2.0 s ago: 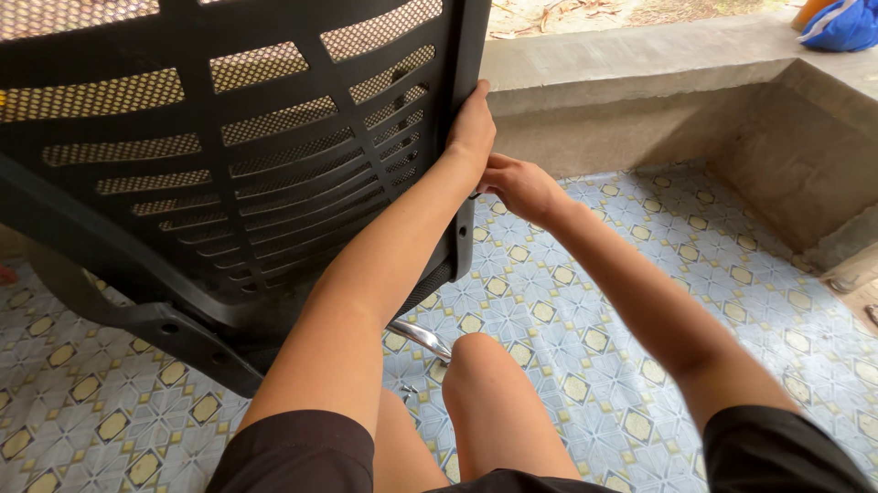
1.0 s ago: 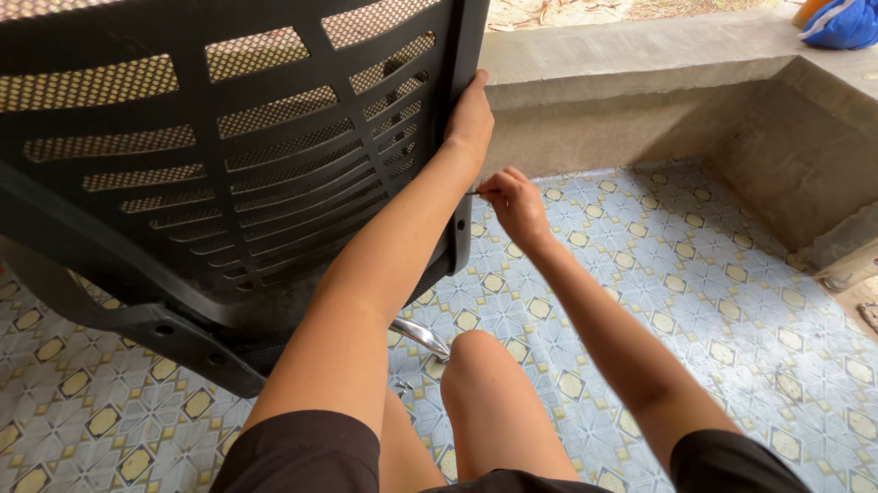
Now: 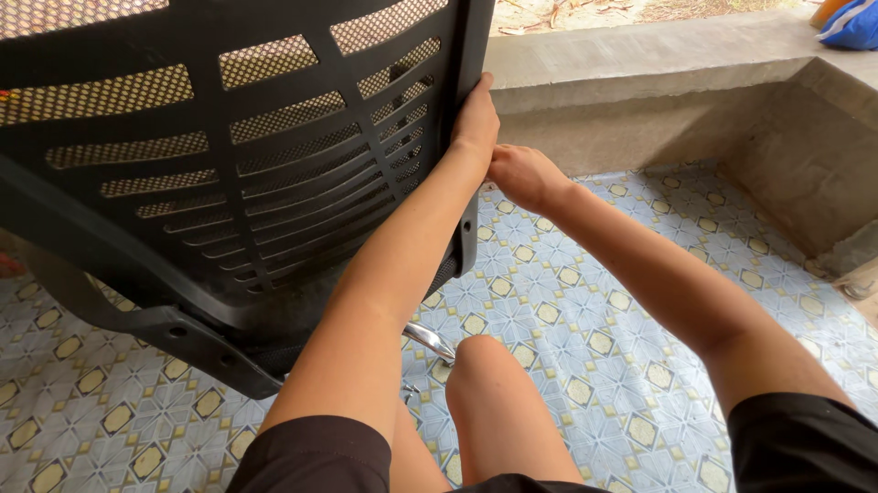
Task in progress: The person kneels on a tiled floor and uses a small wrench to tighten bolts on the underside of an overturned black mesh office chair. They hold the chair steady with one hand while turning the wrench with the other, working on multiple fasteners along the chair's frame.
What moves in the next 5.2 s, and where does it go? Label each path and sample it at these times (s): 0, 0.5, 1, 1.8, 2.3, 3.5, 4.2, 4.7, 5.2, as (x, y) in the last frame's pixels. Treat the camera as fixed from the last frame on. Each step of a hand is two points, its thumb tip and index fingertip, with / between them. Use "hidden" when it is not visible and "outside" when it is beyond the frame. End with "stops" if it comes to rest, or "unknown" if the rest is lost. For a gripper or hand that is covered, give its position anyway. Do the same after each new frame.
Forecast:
small black hex wrench: (488, 185) (486, 187) (488, 185) (478, 206) (474, 215) (483, 194) (482, 204) (479, 213) (476, 224)
right hand: (487, 177)/(477, 176) (495, 189)/(490, 185) (488, 184)/(476, 177) (490, 186)/(477, 183) (477, 218)/(474, 217) (489, 191)/(474, 186) (493, 206)/(488, 204) (480, 220)/(479, 220) (477, 230)/(481, 223)

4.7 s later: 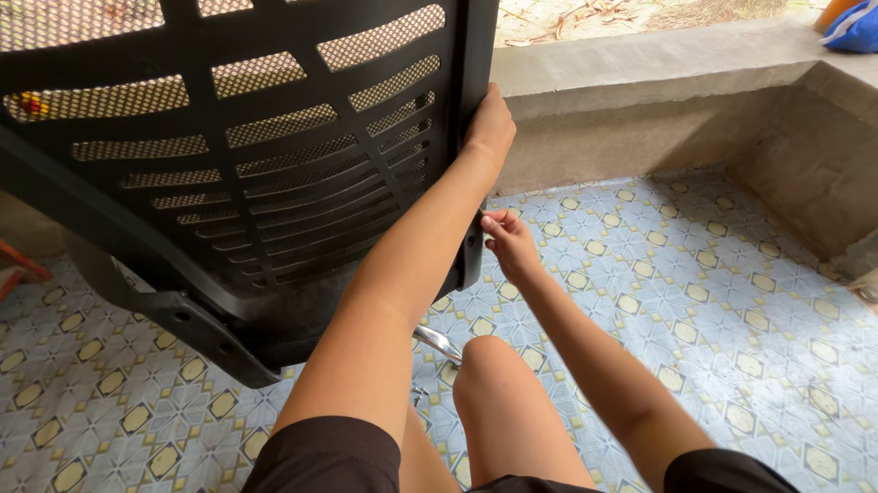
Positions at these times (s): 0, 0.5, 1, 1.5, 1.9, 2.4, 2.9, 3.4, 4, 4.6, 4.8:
small black hex wrench: (484, 214) (481, 223) (489, 207) (495, 194) (489, 206) (482, 218) (487, 216) (488, 199) (485, 204) (481, 210) (480, 215)
right hand: (486, 220)/(485, 220) (482, 229)/(486, 222) (496, 203)/(495, 198) (496, 190)/(479, 185) (496, 188)/(486, 184) (481, 222)/(486, 222) (495, 225)/(497, 225) (497, 194)/(480, 186) (496, 207)/(493, 204) (485, 218)/(490, 216) (484, 217)/(486, 216)

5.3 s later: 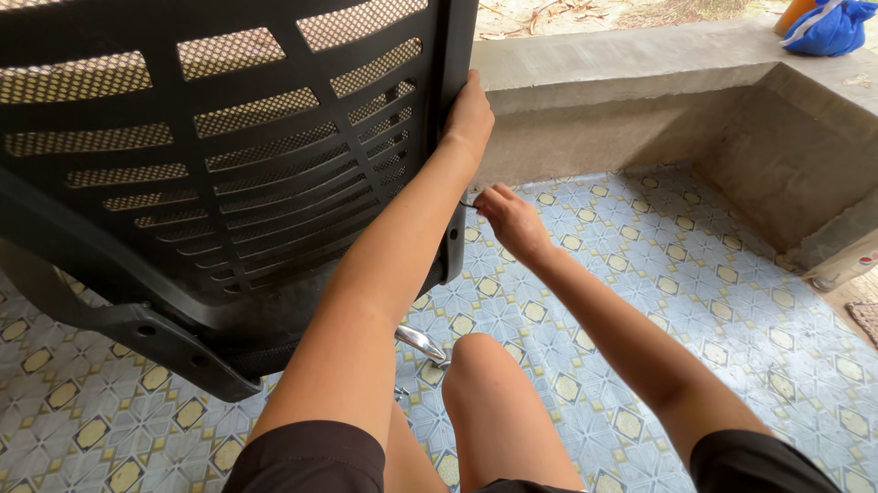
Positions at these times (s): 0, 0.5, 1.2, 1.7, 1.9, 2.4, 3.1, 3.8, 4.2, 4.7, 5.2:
small black hex wrench: (469, 205) (472, 191) (466, 190) (467, 187) (463, 195) (458, 212) (465, 198) (460, 209) (460, 213) (474, 209) (470, 204)
right hand: (478, 211)/(481, 206) (479, 185)/(467, 182) (476, 185)/(461, 179) (479, 181)/(470, 175) (483, 200)/(476, 193) (458, 216)/(464, 213) (478, 199)/(483, 197) (458, 217)/(462, 219) (460, 222)/(466, 223) (476, 215)/(480, 211) (483, 201)/(480, 196)

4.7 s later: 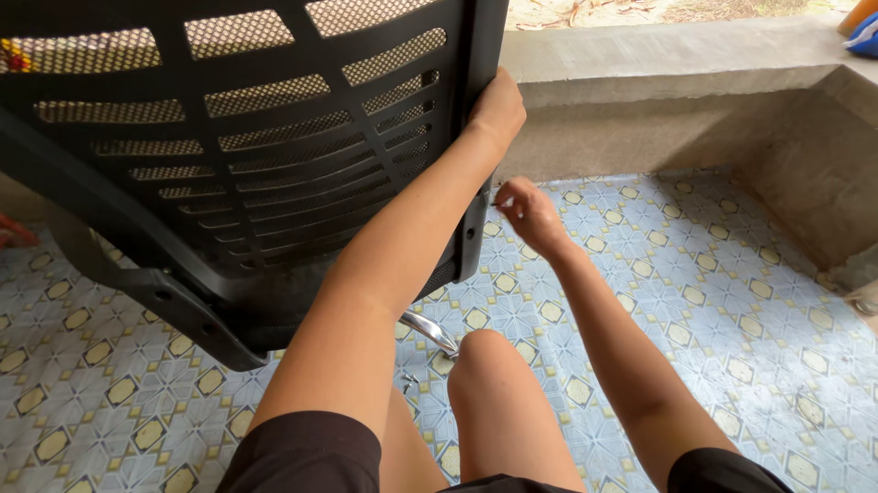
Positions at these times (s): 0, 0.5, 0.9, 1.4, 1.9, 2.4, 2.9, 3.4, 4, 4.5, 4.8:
small black hex wrench: (494, 204) (490, 198) (491, 188) (491, 186) (488, 188) (486, 186) (488, 187) (490, 187) (485, 191) (482, 203) (476, 223)
right hand: (496, 210)/(500, 206) (502, 196)/(500, 191) (503, 181)/(487, 179) (499, 180)/(487, 177) (514, 186)/(487, 175) (508, 184)/(485, 177) (511, 182)/(485, 175) (515, 184)/(496, 179) (495, 197)/(495, 194) (493, 211)/(489, 205) (474, 264)/(477, 260)

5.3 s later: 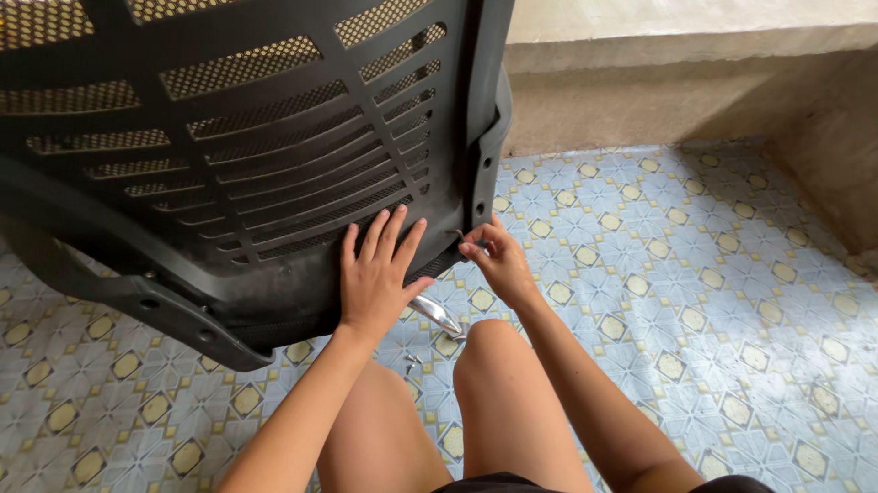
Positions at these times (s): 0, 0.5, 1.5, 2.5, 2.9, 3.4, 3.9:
black mesh office chair: (261, 162) (266, 194) (300, 187) (300, 187) (300, 187) (300, 187) (253, 158)
small black hex wrench: (466, 240) (462, 246) (460, 298) (447, 307) (468, 289) (496, 258) (490, 209)
small silver bolt: (414, 359) (414, 359) hidden (429, 342) (445, 300) (467, 251) (464, 206)
left hand: (431, 280)/(421, 216) (420, 274)/(417, 223) (437, 366)/(443, 362) (438, 338)/(436, 337) (446, 305)/(447, 300) (473, 260)/(465, 250) (439, 273)/(429, 215)
right hand: (459, 247)/(467, 250) (457, 253)/(463, 251) (458, 299)/(457, 293) (454, 314)/(448, 307) (462, 296)/(462, 289) (484, 255)/(481, 252) (473, 207)/(473, 205)

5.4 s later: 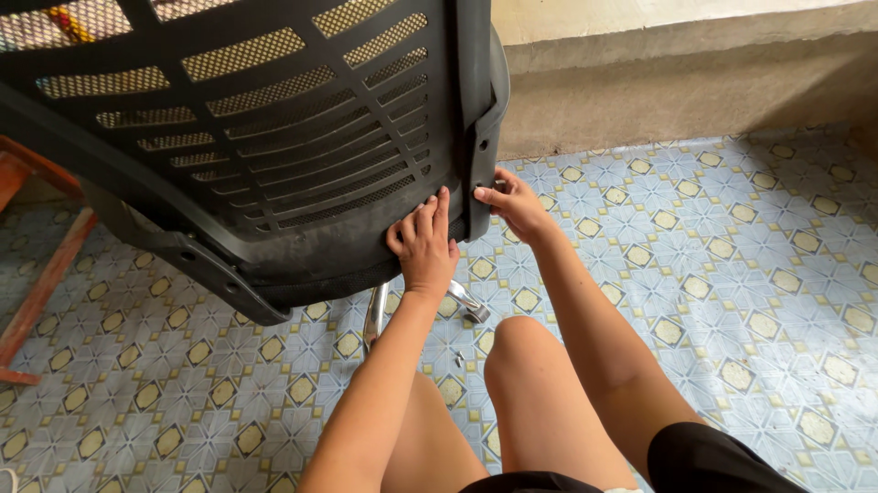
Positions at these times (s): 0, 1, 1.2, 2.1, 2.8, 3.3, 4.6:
black mesh office chair: (295, 144) (300, 150) (302, 155) (308, 155) (316, 156) (299, 164) (282, 173)
small black hex wrench: (499, 186) (496, 191) (502, 183) (501, 184) (503, 173) (513, 154) (485, 145)
small silver bolt: (479, 190) (480, 187) (483, 182) (483, 183) (489, 172) (495, 148) hidden
left hand: (448, 242)/(443, 190) (455, 234)/(448, 188) (458, 235)/(450, 188) (336, 215)/(260, 205) (177, 200)/(96, 196) (200, 221)/(140, 237) (197, 221)/(137, 250)
right hand: (479, 192)/(476, 173) (482, 185)/(486, 168) (485, 180)/(482, 168) (481, 187)/(480, 170) (486, 176)/(482, 163) (493, 153)/(501, 148) (476, 148)/(487, 133)

